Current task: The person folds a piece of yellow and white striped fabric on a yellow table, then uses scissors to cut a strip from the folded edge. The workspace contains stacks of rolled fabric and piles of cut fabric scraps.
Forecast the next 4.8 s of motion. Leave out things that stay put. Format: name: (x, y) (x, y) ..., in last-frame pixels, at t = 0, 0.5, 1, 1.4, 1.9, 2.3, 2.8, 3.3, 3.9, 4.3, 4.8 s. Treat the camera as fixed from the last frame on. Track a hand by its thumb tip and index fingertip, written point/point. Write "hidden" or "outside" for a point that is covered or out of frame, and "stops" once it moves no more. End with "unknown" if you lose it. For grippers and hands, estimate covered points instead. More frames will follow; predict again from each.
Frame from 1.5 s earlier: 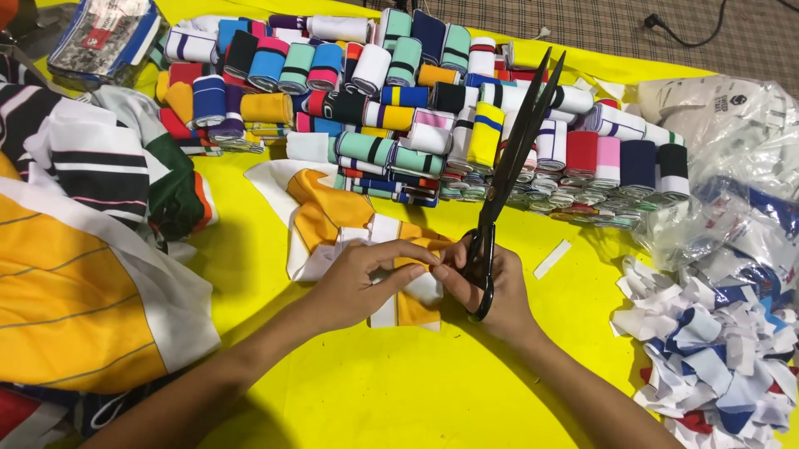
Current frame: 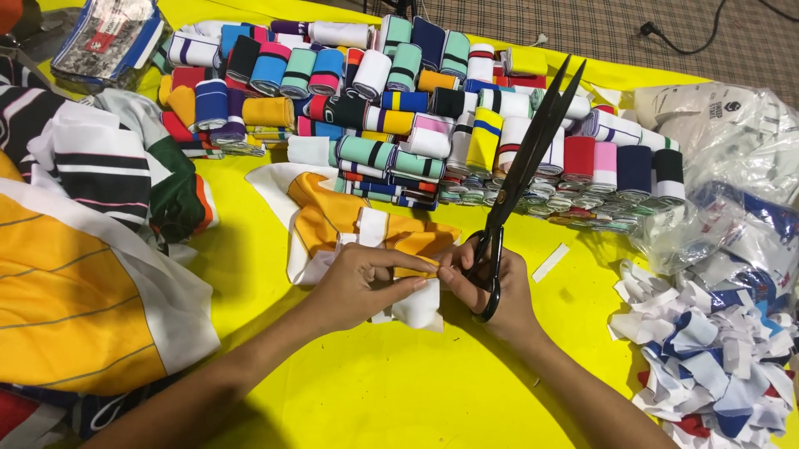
black scissors: (503, 206) (474, 226) (488, 269) (476, 279) (468, 283) stops
yellow and white fabric piece: (383, 249) (378, 249) (361, 245) (365, 251) (373, 252) (381, 252) (382, 255) stops
left hand: (422, 286)/(434, 272) (387, 256)/(397, 207) (370, 235)/(375, 194) (374, 260)/(390, 222) (387, 268)/(402, 232) (390, 274)/(401, 229) (389, 276)/(402, 233) (397, 277)/(411, 233) stops
right hand: (438, 271)/(458, 266) (499, 292)/(489, 298) (547, 318)/(540, 325) (527, 326)/(523, 322) (517, 327)/(518, 322) (505, 326)/(534, 323) (505, 330)/(536, 331) (502, 331)/(540, 331) (503, 327)/(540, 331) stops

